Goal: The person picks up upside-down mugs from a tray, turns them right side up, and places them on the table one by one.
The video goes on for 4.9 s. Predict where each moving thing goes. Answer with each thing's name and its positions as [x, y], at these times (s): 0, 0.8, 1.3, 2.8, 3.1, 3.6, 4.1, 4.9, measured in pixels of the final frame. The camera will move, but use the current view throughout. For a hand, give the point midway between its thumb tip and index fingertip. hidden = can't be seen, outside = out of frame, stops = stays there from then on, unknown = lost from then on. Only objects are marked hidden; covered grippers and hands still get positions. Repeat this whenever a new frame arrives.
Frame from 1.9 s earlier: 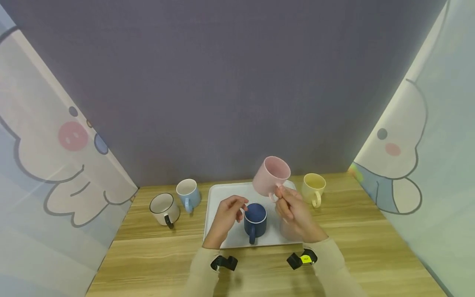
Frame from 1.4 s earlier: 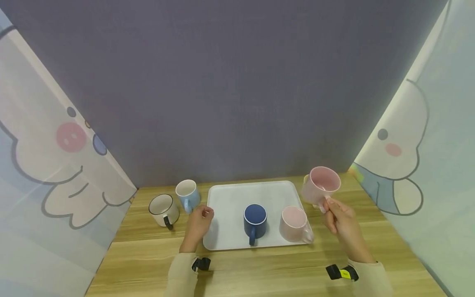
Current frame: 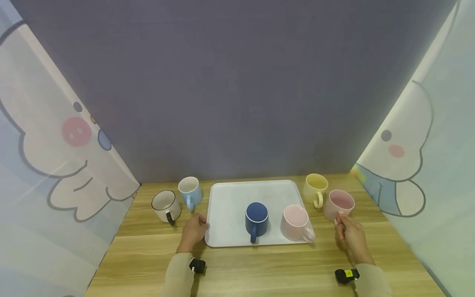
pink mug: [295, 223] [295, 223] [295, 223] [289, 203] [289, 197] [289, 195] [287, 189] [277, 184]
left hand: [203, 228] [203, 229] [203, 228] [203, 229] [202, 229] [203, 229] [203, 229] [219, 216]
right hand: [344, 222] [345, 225] [308, 239] [302, 216] [300, 210] [301, 207] [302, 201] [294, 200]

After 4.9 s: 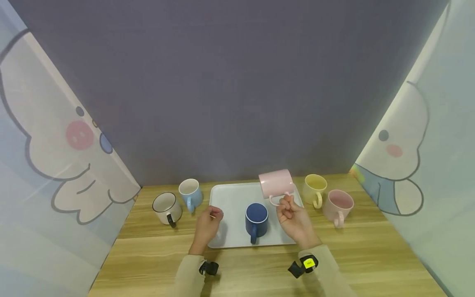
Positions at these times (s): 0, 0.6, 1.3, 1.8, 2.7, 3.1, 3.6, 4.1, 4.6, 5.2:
pink mug: [276, 184] [266, 184] [258, 188] [221, 188] [191, 217] stops
left hand: [220, 217] [259, 206] [254, 208] [219, 207] [184, 233] [185, 235] [183, 233] [216, 232] [256, 238] [256, 235]
right hand: [293, 200] [282, 201] [270, 206] [299, 213] [313, 232] stops

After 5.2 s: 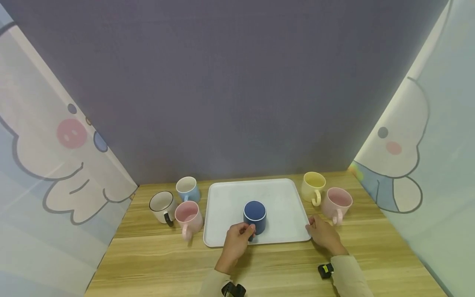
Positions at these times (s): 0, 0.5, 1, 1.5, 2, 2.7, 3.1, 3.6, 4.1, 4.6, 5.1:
dark blue mug: [255, 218] [252, 214] [247, 199] [249, 192] [249, 190] [249, 190] [252, 191] [257, 191] [263, 194] [294, 195] [314, 203]
left hand: [255, 234] [250, 228] [245, 212] [245, 203] [241, 203] [239, 205] [243, 206] [249, 209] [262, 219] [235, 221] [226, 228]
right hand: [311, 230] [311, 230] [312, 230] [312, 230] [312, 230] [306, 221] [275, 206] [270, 205] [276, 208] [303, 214] [325, 221]

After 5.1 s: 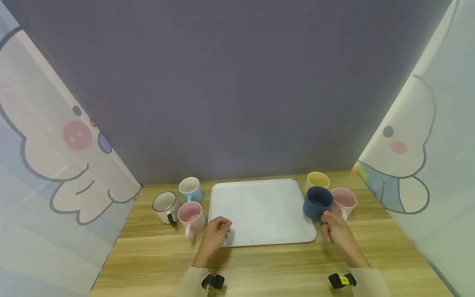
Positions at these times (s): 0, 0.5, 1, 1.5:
dark blue mug: [318, 204] [325, 208] stops
left hand: [229, 228] [224, 233] [224, 236] [223, 237]
right hand: [329, 221] [336, 225] stops

